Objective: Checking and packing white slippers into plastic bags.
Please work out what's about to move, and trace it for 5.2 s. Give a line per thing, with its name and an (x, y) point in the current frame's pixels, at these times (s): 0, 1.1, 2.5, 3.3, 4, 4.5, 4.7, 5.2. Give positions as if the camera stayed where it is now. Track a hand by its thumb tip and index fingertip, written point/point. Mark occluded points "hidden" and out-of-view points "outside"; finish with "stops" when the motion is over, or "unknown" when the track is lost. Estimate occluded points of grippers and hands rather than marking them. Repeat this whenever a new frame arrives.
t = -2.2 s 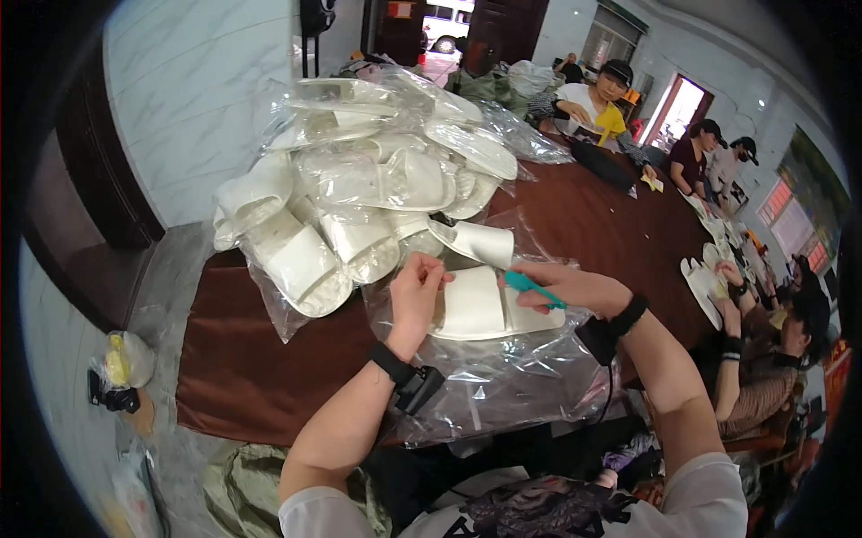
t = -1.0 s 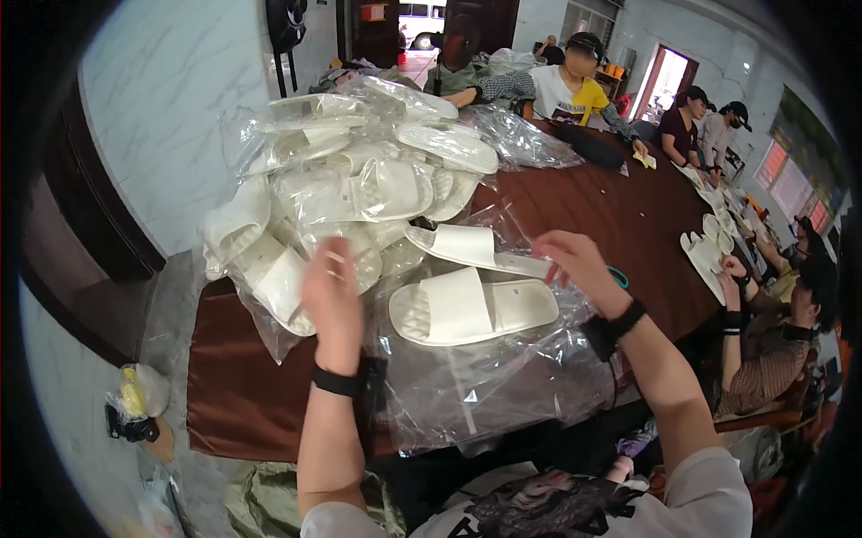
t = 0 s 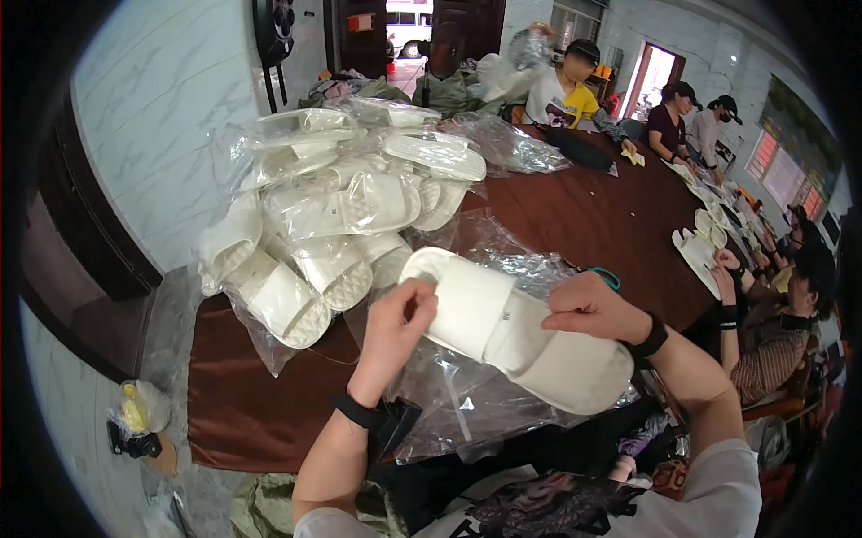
white slipper: (474, 309) (618, 218) (622, 204) (622, 204) (622, 204) hidden hidden hidden
white slipper: (563, 360) (622, 208) (642, 199) stops
pair of white slippers: (350, 206) (350, 206) (331, 268) (419, 329) (392, 314) (552, 181) (650, 179) (655, 230)
clear plastic bag: (337, 206) (337, 206) (303, 285) (356, 315) (320, 302) (145, 254) (123, 310) hidden
left hand: (430, 302)/(429, 301) (379, 284)/(385, 270) (241, 329)/(218, 295) (222, 287)/(235, 268) (156, 252)/(185, 224) (46, 324)/(42, 322) (61, 347)/(58, 347) (296, 302)/(289, 271)
right hand: (544, 330)/(572, 322) (598, 238)/(593, 216) (551, 330)/(538, 309) (537, 333)/(527, 307) (458, 372)/(447, 337) (614, 207)/(609, 193) (685, 186)/(685, 181) (554, 246)/(553, 239)

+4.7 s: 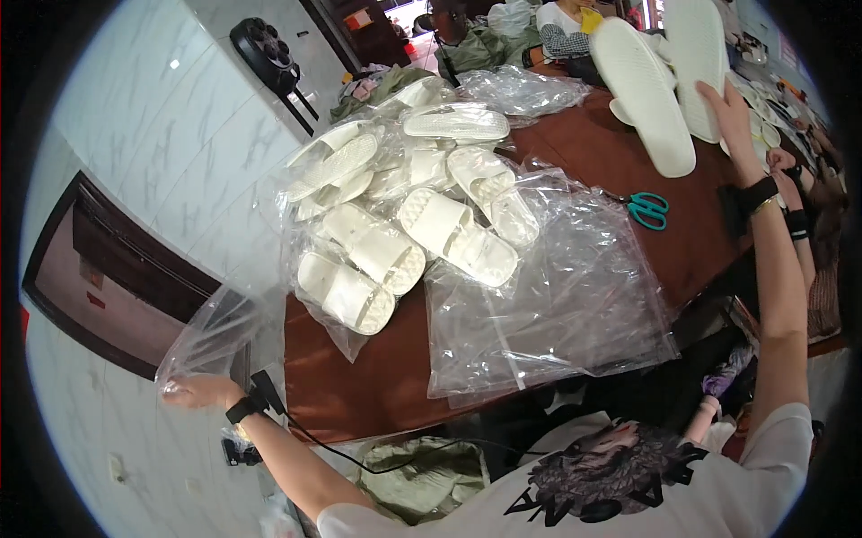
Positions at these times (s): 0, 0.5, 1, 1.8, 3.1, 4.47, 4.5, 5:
pair of white slippers: (667, 83) (693, 138) stops
pair of white slippers: (475, 218) (475, 218) (482, 222) (530, 270) (529, 287) (528, 283) (528, 283) (562, 222)
clear plastic bag: (478, 219) (478, 219) (488, 221) (542, 260) (565, 280) (520, 277) (519, 277) (502, 242)
left hand: (166, 380)/(163, 382) (357, 291)/(344, 267) (446, 223)/(439, 208) (434, 276)/(428, 269) (443, 269)/(455, 258) (448, 274)/(435, 262) (448, 274)/(434, 262) (429, 269)/(420, 260)
right hand: (701, 81)/(702, 76) (584, 180)/(584, 173) (562, 215)/(556, 210) (624, 220)/(615, 214) (590, 274)/(583, 253) (581, 276)/(569, 230) (580, 274)/(568, 229) (606, 208)/(602, 189)

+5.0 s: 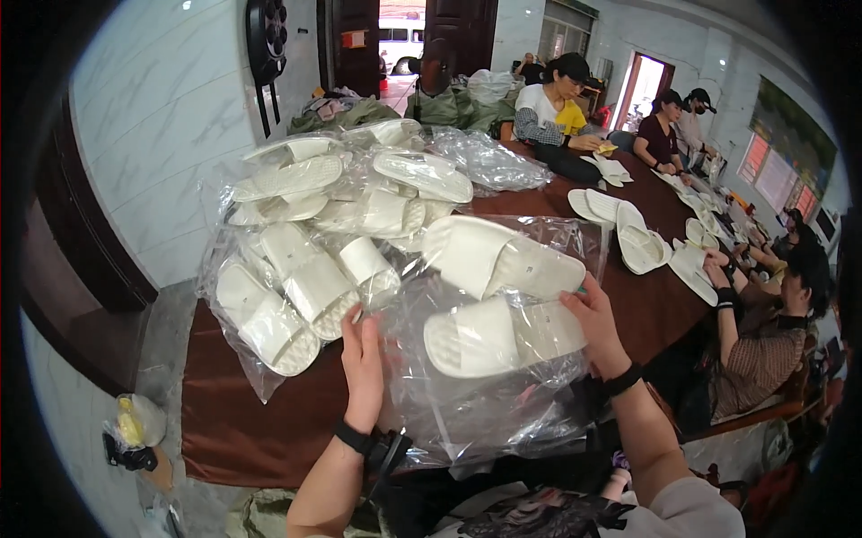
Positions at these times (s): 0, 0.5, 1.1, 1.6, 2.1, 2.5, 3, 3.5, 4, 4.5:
pair of white slippers: (505, 299) (544, 305) (617, 214) (594, 230) stops
clear plastic bag: (485, 316) (477, 328) (474, 294) (459, 249) (516, 289) (477, 354) (484, 356) (484, 364) (486, 359) (478, 353)
left hand: (367, 319)/(357, 307) (363, 323)/(368, 313) (336, 320)/(344, 312) (319, 320)/(322, 297) (361, 326)/(363, 307) (380, 386)/(353, 343) (344, 386)/(332, 360) (400, 378)/(390, 332) (400, 406)/(410, 382) (393, 398)/(395, 371)
right hand: (560, 295)/(558, 276) (603, 283)/(598, 274) (651, 244)/(651, 241) (505, 326)/(492, 298) (499, 316)/(479, 295) (617, 310)/(617, 286) (569, 315)/(559, 282) (506, 371)/(487, 339) (530, 350)/(517, 342) (527, 346)/(518, 339)

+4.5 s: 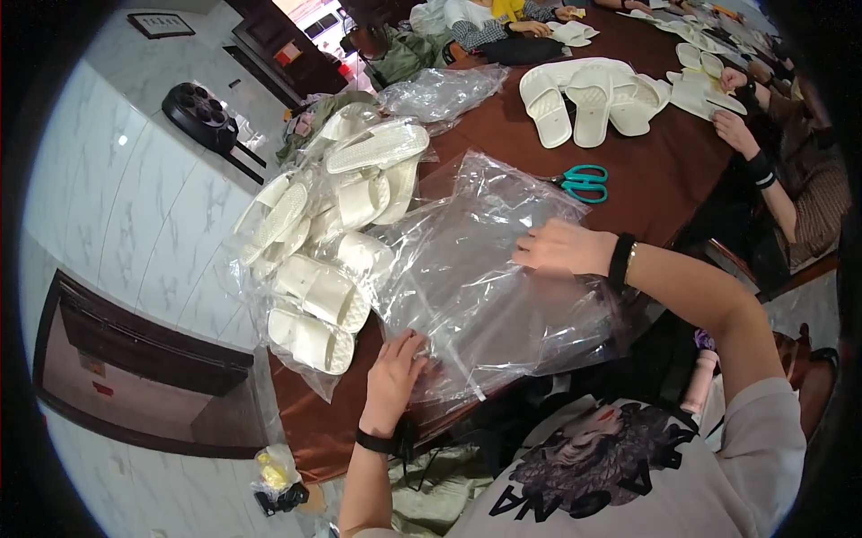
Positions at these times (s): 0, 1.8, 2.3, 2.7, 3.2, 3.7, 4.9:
pair of white slippers: (317, 316) (317, 316) (317, 316) (317, 316) (316, 322) (295, 310) (484, 341)
clear plastic bag: (311, 323) (311, 323) (311, 323) (311, 323) (312, 323) (283, 318) (495, 325)
left hand: (425, 359)/(418, 336) (449, 357)/(428, 314) (369, 320)/(347, 296) (310, 329)/(291, 314) (296, 325)/(290, 321) (204, 318)/(202, 314) (389, 334)/(385, 329)
right hand: (538, 260)/(527, 257) (515, 191)/(494, 201) (517, 277)/(499, 256) (500, 231)/(487, 223) (545, 281)/(534, 261) (539, 277)/(528, 258) (539, 249)/(523, 241)

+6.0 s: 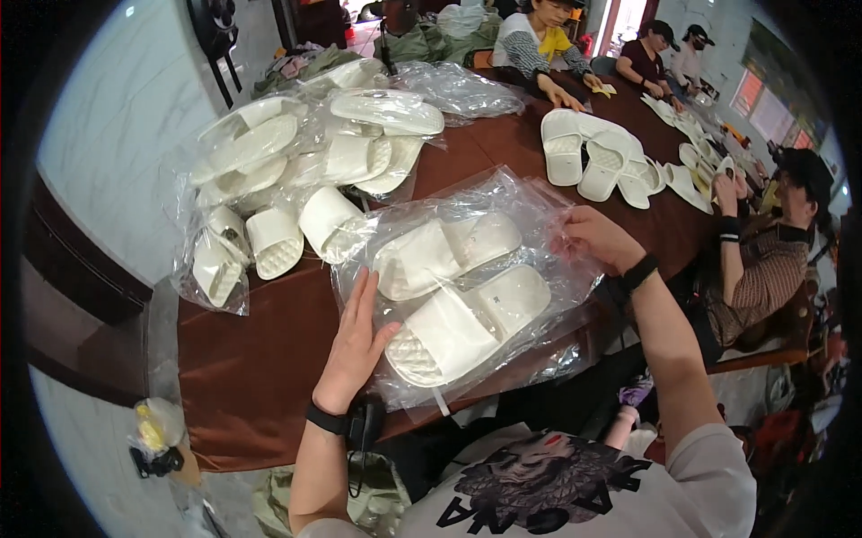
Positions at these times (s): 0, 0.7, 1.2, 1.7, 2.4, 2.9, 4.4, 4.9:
pair of white slippers: (458, 296) (462, 300) (477, 289) (475, 290) (475, 292) (582, 231) (636, 166) (636, 166)
clear plastic bag: (469, 289) (463, 295) (459, 293) (459, 292) (461, 283) (462, 277) (536, 275) (536, 275)
right hand: (558, 233)/(553, 238) (533, 239)/(527, 238) (536, 245)/(520, 228) (540, 269)/(515, 237) (535, 256)/(524, 239) (629, 199)/(619, 185) (583, 493)/(566, 494) (579, 485)/(562, 489)

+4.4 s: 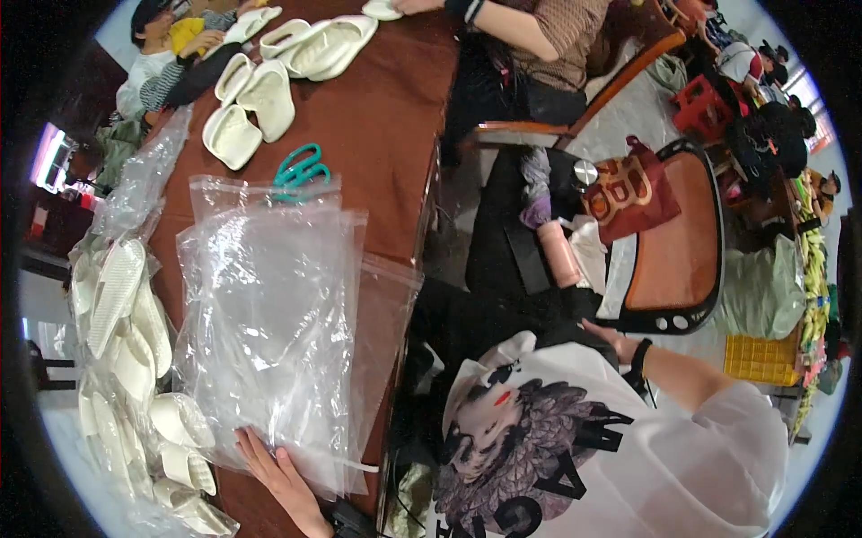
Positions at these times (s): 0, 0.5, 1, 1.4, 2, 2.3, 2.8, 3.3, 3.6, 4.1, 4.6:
clear plastic bag: (276, 343) (276, 343) (276, 343) (276, 343) (261, 401) (253, 395) (233, 435) stops
pair of white slippers: (185, 441) (185, 441) (185, 441) (185, 441) (185, 441) (185, 441) (184, 441) (166, 465) outside (137, 463) (304, 364)
left hand: (276, 448)/(247, 428) (284, 452)/(252, 436) (279, 454)/(248, 439) (257, 456)/(230, 437) (316, 454)/(271, 442) (305, 440)/(260, 432) (184, 431)/(158, 429) (148, 467)/(138, 461) unknown
right hand: (587, 326)/(575, 338) (576, 324)/(567, 339) (567, 331)/(558, 341) (581, 325)/(573, 324) (377, 344)/(335, 340) (320, 316)/(270, 313) (348, 352)/(301, 351) (335, 343)/(290, 347) (328, 338)/(290, 341) (304, 332)/(265, 326) (252, 245)/(251, 268)

